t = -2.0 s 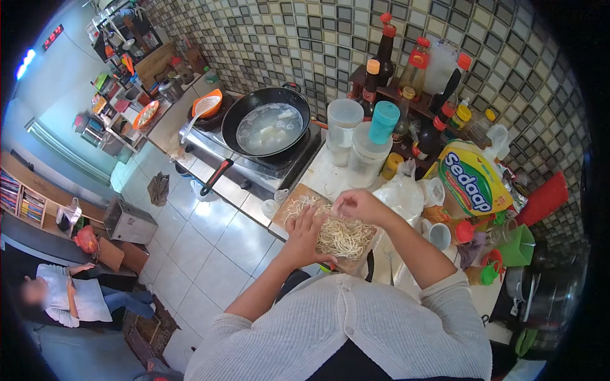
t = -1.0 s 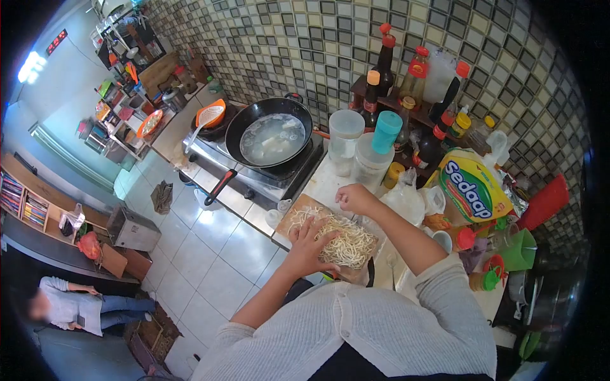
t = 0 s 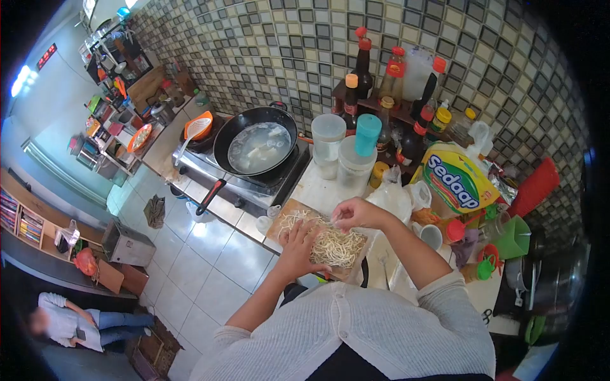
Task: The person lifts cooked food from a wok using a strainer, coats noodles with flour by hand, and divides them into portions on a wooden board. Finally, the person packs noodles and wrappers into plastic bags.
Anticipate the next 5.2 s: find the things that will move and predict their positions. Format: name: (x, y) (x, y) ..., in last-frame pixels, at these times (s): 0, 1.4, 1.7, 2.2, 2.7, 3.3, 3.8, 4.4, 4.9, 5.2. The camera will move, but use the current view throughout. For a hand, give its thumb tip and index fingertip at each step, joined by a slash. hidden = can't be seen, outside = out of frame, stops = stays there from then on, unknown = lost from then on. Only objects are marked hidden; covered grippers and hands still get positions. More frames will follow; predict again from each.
bunch of pale raw noodles: (334, 244) (324, 239) (317, 234) (328, 221) (342, 219) (341, 219) (341, 216) (344, 214) (345, 199) (342, 201)
left hand: (329, 271)/(323, 230) (314, 249)/(313, 220) (309, 257)/(314, 225) (319, 247)/(325, 213) (326, 244)/(329, 206) (334, 224)/(341, 204) (325, 215)/(331, 205) (346, 222)/(346, 199) (346, 213)/(345, 200) (339, 205)/(342, 192)
right hand: (336, 222)/(335, 222) (332, 248)/(333, 235) (328, 247)/(332, 229) (336, 230)/(341, 214) (323, 270)/(326, 266) (350, 227)/(356, 217) (353, 209)/(356, 202) (344, 193)/(347, 187) (350, 186)/(352, 176) (348, 213)/(352, 187)

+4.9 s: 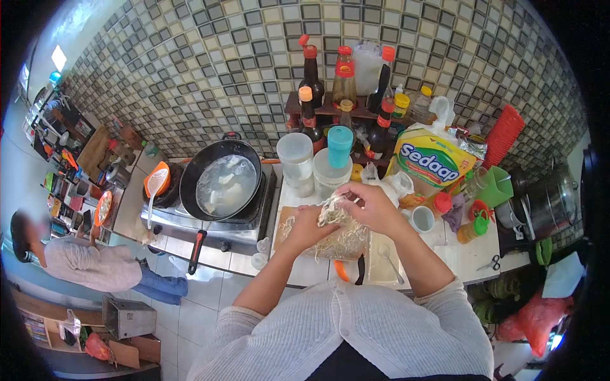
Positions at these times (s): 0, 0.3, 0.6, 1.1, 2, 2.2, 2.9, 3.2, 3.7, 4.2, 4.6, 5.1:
bunch of pale raw noodles: (336, 215) (333, 218) (334, 215) (346, 221) (346, 235) (339, 237) (340, 228) (342, 229) (339, 230) (343, 232) (349, 219) (332, 228)
left hand: (341, 228)/(335, 215) (332, 223)/(330, 210) (335, 219)/(333, 205) (345, 222)/(346, 212) (341, 234)/(348, 217) (333, 233)/(343, 206) (338, 240)/(338, 219) (333, 247)/(338, 220) (335, 238)/(340, 222) (336, 237)/(338, 222) (335, 241)/(335, 208) (333, 233)/(336, 204)
right hand: (341, 204)/(338, 193) (345, 228)/(340, 203) (341, 231)/(339, 206) (342, 233)/(346, 220) (342, 243)/(350, 215) (344, 238)/(347, 224) (332, 224)/(347, 216) (348, 218)/(355, 214) (328, 228)/(342, 218) (381, 201)/(393, 191) (362, 194)/(357, 197) (332, 215)/(332, 206)

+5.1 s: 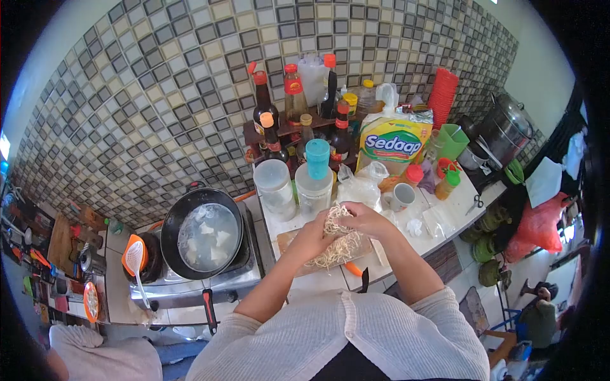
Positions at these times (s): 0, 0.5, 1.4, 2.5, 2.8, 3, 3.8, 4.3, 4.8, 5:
bunch of pale raw noodles: (337, 233) (322, 229) (312, 230) (325, 233) (328, 234) (326, 238) (322, 244) (298, 248) (307, 241) (323, 239)
left hand: (340, 237)/(330, 212) (320, 225)/(322, 219) (299, 212)/(312, 214) (334, 245)/(323, 228) (332, 239)/(312, 214) (319, 235)/(307, 216) (317, 241)/(325, 227) (274, 229)/(275, 234) (292, 237)/(294, 242) (307, 251)/(300, 248)
right hand: (335, 222)/(330, 215) (326, 224)/(325, 207) (321, 243)/(317, 238) (318, 215)/(322, 218) (329, 205)/(334, 207) (332, 216)/(337, 211) (316, 234)/(315, 224) (303, 262)/(300, 235) (318, 242)/(320, 231) (328, 231)/(332, 221)

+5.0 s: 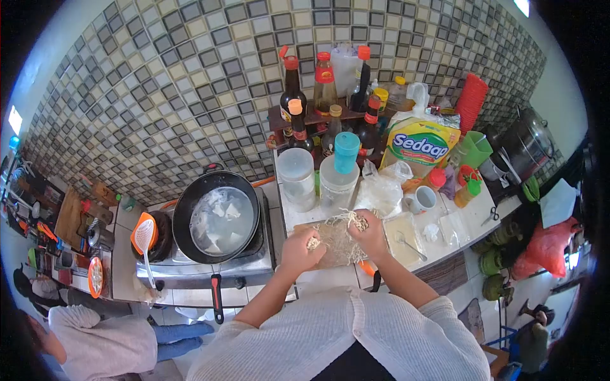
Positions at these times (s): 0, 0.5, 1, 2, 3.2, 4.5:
bunch of pale raw noodles: (341, 235) (334, 237) (346, 239) (351, 245) (356, 239) (367, 227)
left hand: (324, 246)/(317, 242) (329, 245)/(319, 233) (340, 258)/(329, 223) (347, 230)/(347, 224) (355, 235)/(350, 226) (373, 220)/(380, 201)
right hand: (348, 228)/(353, 218) (337, 244)/(338, 226) (361, 241)/(355, 222) (359, 235)/(357, 214) (359, 250)/(362, 229) (373, 205)/(362, 202)

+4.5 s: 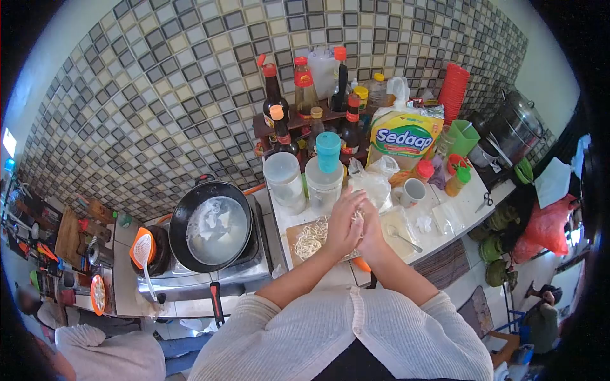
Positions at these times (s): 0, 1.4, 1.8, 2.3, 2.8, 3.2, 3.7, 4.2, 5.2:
bunch of pale raw noodles: (356, 223) (372, 219) (331, 229) (317, 222) (312, 226) (308, 227) (303, 230) stops
left hand: (359, 214)/(365, 196) (367, 229)/(360, 227) (330, 188)/(324, 193) (313, 187)/(306, 192) (305, 189)/(297, 192) (299, 190)/(292, 194) (293, 193)/(286, 195) (298, 194)/(292, 195) (293, 196)/(287, 197)
right hand: (360, 201)/(349, 199) (390, 186)/(389, 198) (380, 196)/(378, 200) (337, 225)/(344, 217) (340, 221)/(343, 209) (345, 227)/(345, 222) (336, 248)/(328, 237) (337, 239)/(335, 233) (332, 258)/(330, 236)

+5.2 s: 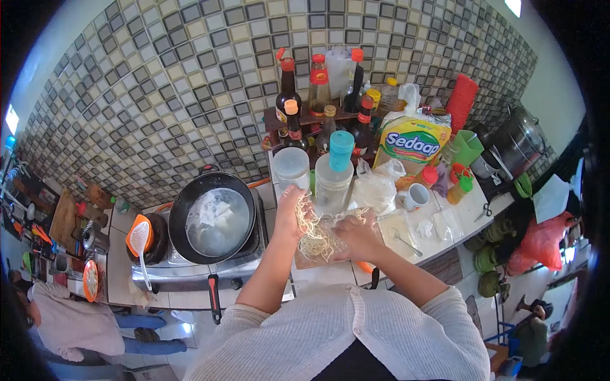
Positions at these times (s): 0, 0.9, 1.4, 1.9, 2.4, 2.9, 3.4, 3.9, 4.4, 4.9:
bunch of pale raw noodles: (312, 229) (311, 229) (310, 229) (312, 229) (309, 228) (313, 227) (335, 229) (355, 231) stops
left hand: (303, 191)/(296, 192) (304, 194)/(298, 195) (303, 192)/(297, 196) (303, 193)/(298, 194) (300, 191)/(296, 191) (305, 194)/(302, 195) (340, 204)/(336, 207) (367, 220)/(364, 219) (364, 223)/(367, 216) (367, 227)/(370, 212)
right hand: (335, 256)/(335, 234) (336, 245)/(338, 240) (360, 234)/(361, 233) (343, 243)/(342, 216) (343, 236)/(347, 230) (347, 242)/(348, 217) (351, 211)/(337, 212) (365, 209)/(347, 208) (363, 210)/(347, 208) (352, 224)/(344, 219)

